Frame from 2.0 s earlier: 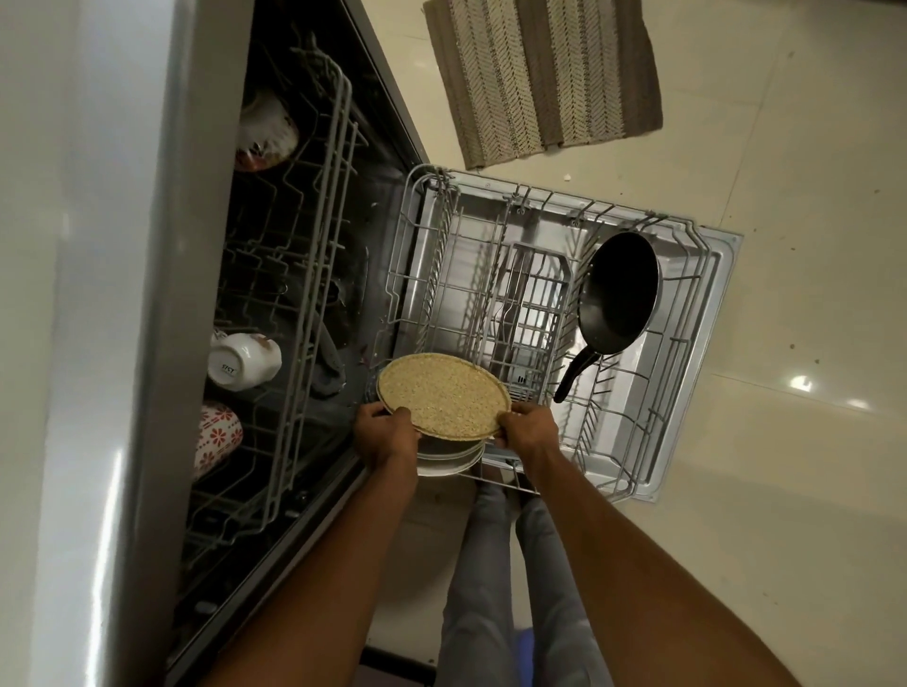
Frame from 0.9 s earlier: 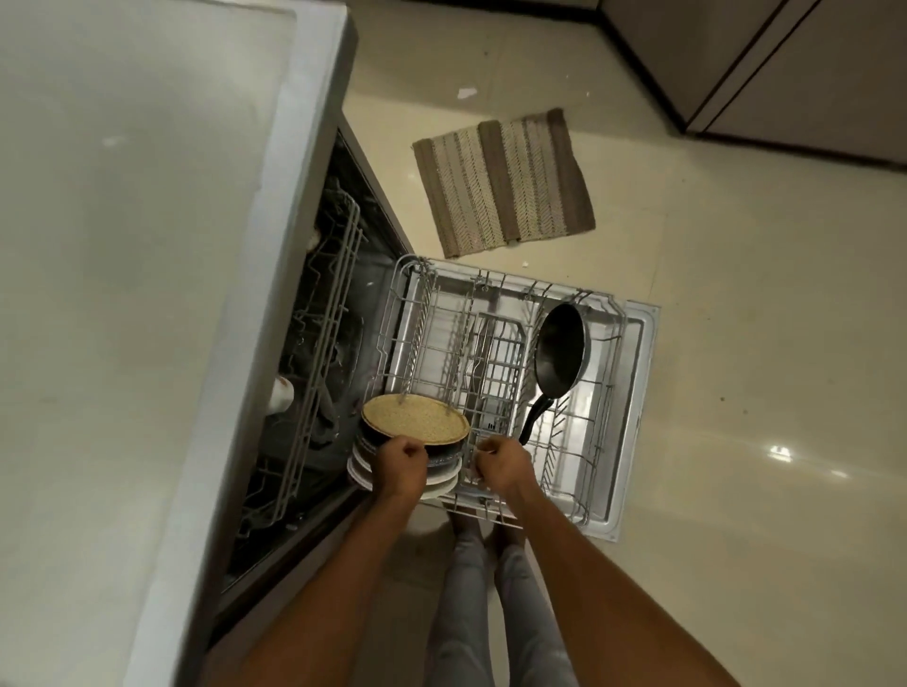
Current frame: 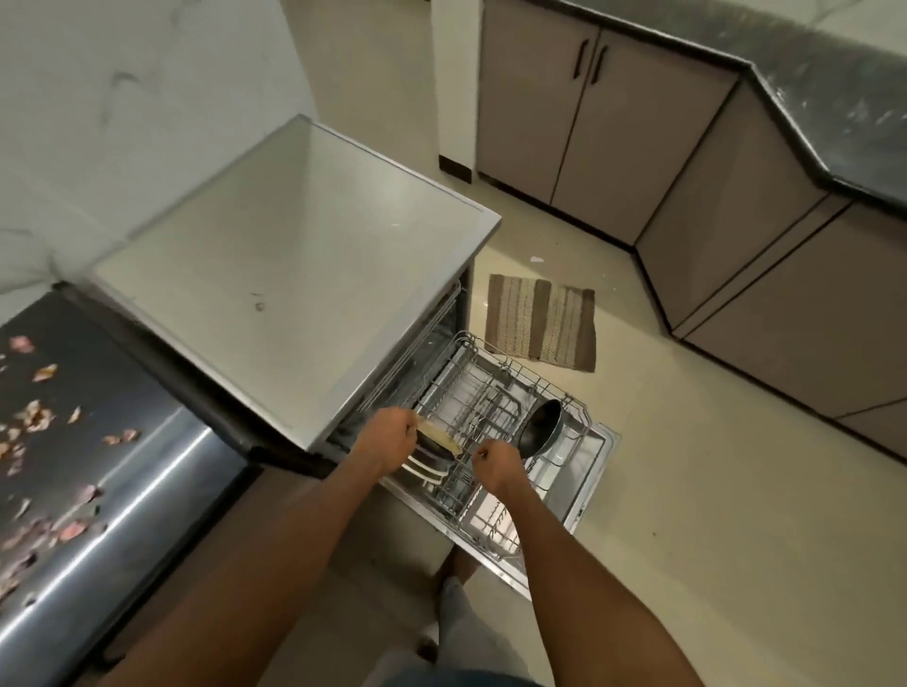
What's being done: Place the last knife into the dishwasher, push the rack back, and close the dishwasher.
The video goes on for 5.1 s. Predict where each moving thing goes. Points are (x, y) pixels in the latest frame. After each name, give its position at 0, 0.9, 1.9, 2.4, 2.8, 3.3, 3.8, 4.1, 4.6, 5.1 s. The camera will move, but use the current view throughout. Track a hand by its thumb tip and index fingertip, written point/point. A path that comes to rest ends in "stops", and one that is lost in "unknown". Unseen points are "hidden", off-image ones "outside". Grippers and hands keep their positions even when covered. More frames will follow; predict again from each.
left hand: (408, 426)/(413, 438) (20, 677)/(48, 674) outside outside outside outside outside outside outside outside
right hand: (482, 461)/(472, 469) (149, 566)/(160, 562) outside outside outside outside outside outside outside outside

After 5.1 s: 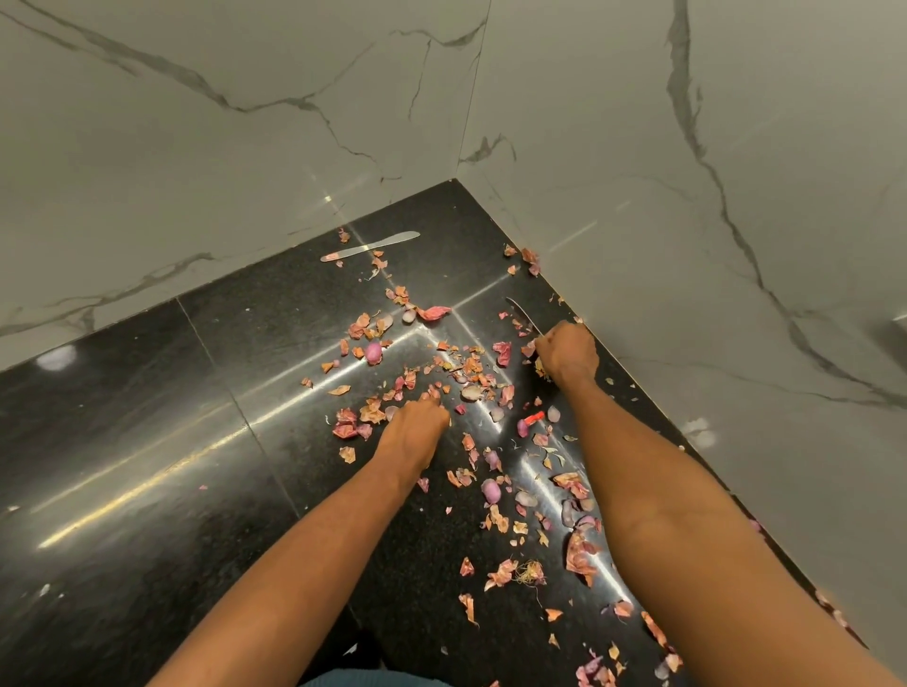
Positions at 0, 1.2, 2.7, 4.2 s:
steel table knife: (536, 327) (562, 675) outside outside
left hand: (415, 431)/(432, 419) (523, 656)/(534, 653) outside outside
right hand: (542, 343)/(548, 350) outside outside outside

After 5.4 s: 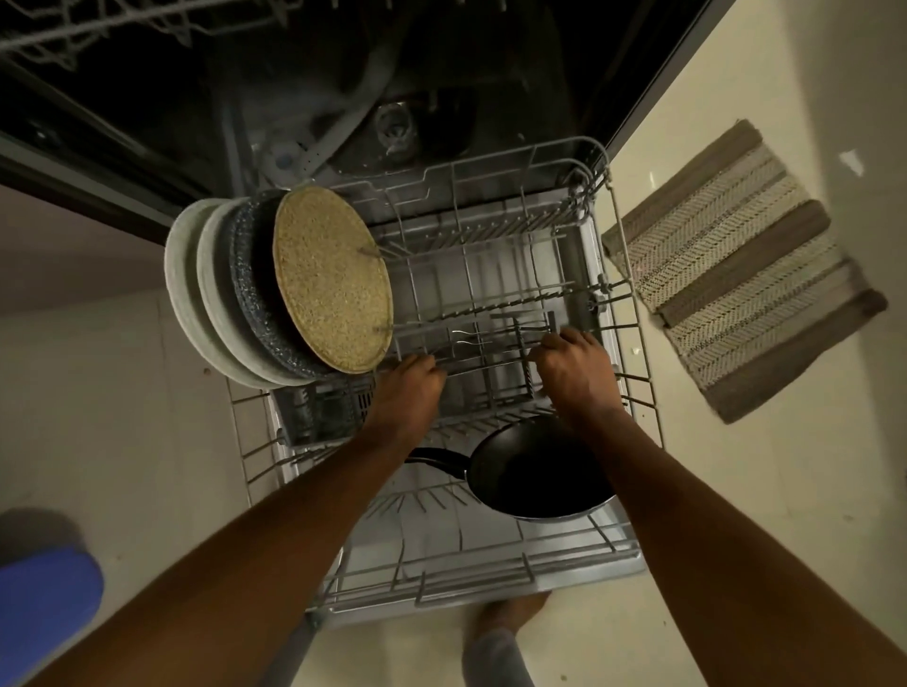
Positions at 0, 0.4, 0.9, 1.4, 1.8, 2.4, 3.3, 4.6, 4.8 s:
left hand: (408, 414)/(426, 396) (418, 386)/(437, 371) (354, 443)/(385, 422) unknown
right hand: (547, 382)/(535, 355) (555, 390)/(540, 358) (533, 451)/(525, 415) unknown

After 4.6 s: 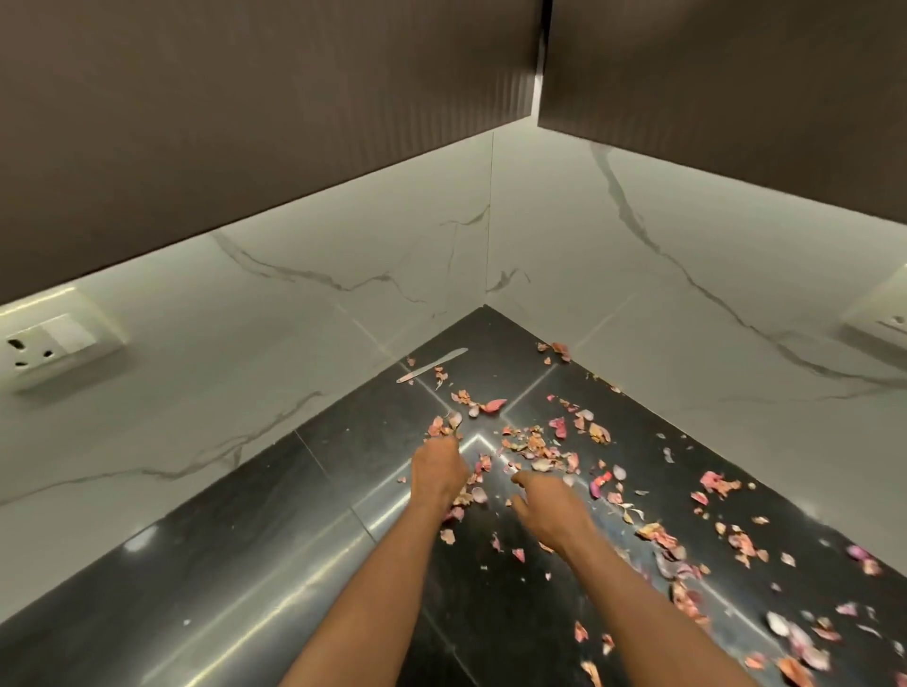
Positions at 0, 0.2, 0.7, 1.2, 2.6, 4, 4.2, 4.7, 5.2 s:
steel table knife: (432, 364) (432, 364) (437, 361) (433, 362) (574, 578) outside outside hidden hidden
left hand: (452, 451)/(455, 457) (440, 434)/(438, 437) (418, 383)/(421, 375) (415, 381)/(416, 373) (564, 571)/(544, 529) outside outside unknown
right hand: (516, 496)/(513, 489) (486, 498)/(491, 481) (494, 516)/(488, 494) (490, 509)/(485, 493) (618, 655)/(611, 684) outside unknown

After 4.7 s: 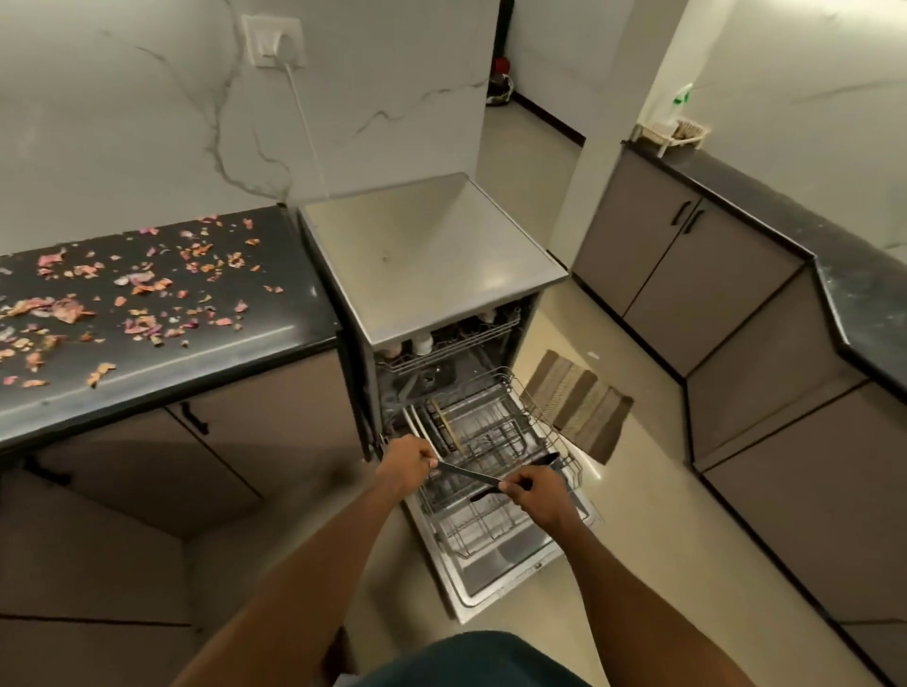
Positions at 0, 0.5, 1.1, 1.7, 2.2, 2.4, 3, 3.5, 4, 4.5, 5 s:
steel table knife: (469, 473) (542, 480) (550, 438) (536, 431) (503, 438) (500, 444) (502, 448) hidden hidden hidden hidden
lower dishwasher wire rack: (486, 458) (486, 458) (486, 458) (486, 458) (486, 458) (486, 458) (486, 458) (486, 458) (486, 458) (482, 453) (468, 421)
left hand: (431, 465)/(431, 470) (502, 477)/(508, 482) (511, 443)/(520, 445) (513, 440)/(516, 442) (489, 472)/(492, 467) (482, 475)/(485, 468) (484, 471)/(484, 462) (480, 469)/(481, 460) (514, 507)/(515, 502) (519, 515)/(521, 506) (499, 489)/(502, 478)
right hand: (503, 487)/(507, 494) (574, 488)/(577, 486) (593, 446)/(584, 441) (570, 428)/(560, 425) (539, 449)/(529, 439) (531, 451)/(524, 442) (537, 454)/(526, 446) (533, 440)/(527, 437) (552, 460)/(549, 458) (553, 536)/(542, 521) (522, 487)/(513, 479)

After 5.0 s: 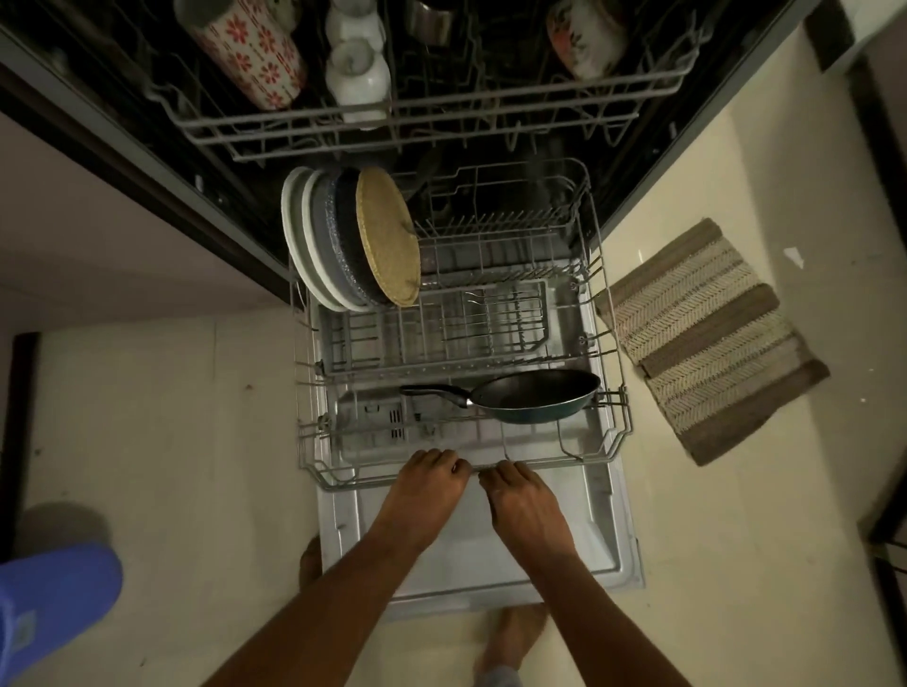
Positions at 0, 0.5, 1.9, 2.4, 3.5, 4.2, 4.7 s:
lower dishwasher wire rack: (456, 323) (451, 263) (444, 213) (439, 220) stops
dishwasher door: (465, 432) (465, 432) (465, 432) (465, 432) (462, 408) (468, 430) (471, 432)
left hand: (439, 501)/(457, 477) (430, 432)/(441, 381) (440, 276)/(425, 210) (437, 364)/(431, 345) (443, 574)/(441, 575) (439, 620)/(424, 626) (379, 635)/(393, 680)
right hand: (495, 508)/(484, 484) (481, 405)/(472, 389) (463, 224)/(463, 215) (507, 344)/(510, 325) (532, 568)/(534, 579) (548, 604)/(549, 611) (630, 600)/(623, 626)

